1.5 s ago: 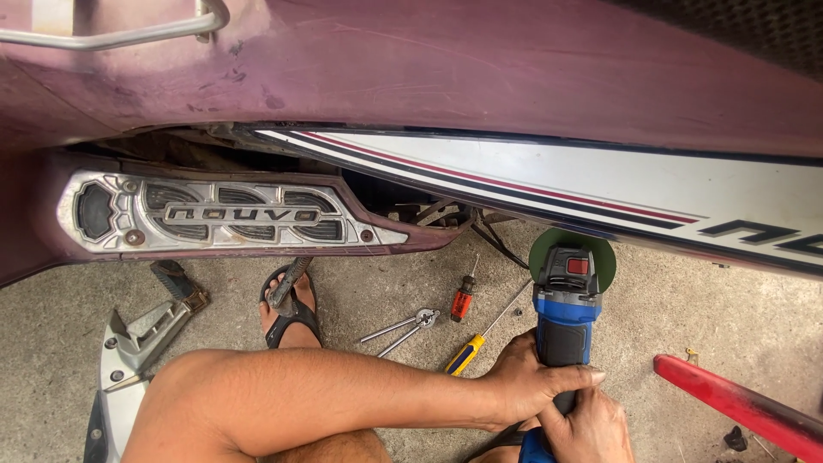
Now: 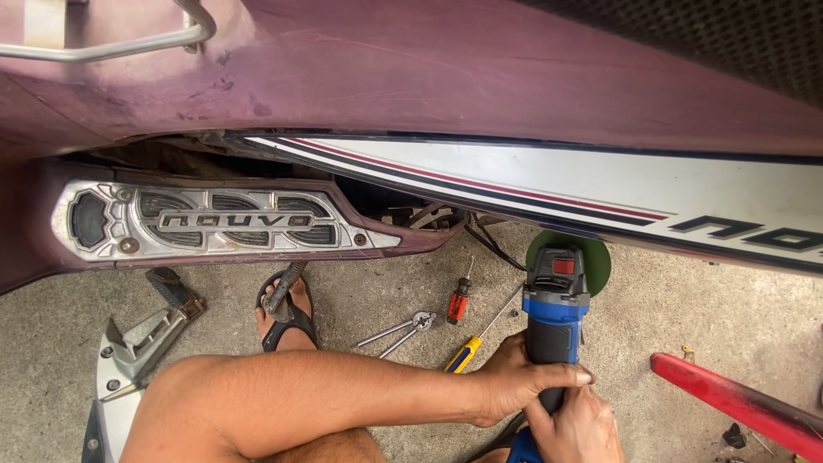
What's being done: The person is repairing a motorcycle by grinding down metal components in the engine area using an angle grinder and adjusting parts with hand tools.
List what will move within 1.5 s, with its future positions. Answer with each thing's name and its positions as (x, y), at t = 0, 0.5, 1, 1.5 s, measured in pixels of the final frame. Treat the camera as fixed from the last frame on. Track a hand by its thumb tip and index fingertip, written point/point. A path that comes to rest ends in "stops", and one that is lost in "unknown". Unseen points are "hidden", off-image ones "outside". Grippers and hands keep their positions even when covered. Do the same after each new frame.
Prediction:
blue angle grinder: (554, 329) (578, 336) (573, 340) (548, 334)
left hand: (577, 380)/(573, 362) (583, 378)/(590, 369) (597, 368)/(592, 365) (579, 365)/(559, 354)
right hand: (535, 396)/(563, 380) (556, 407)/(555, 395) (565, 395)/(555, 403) (543, 390)/(531, 399)

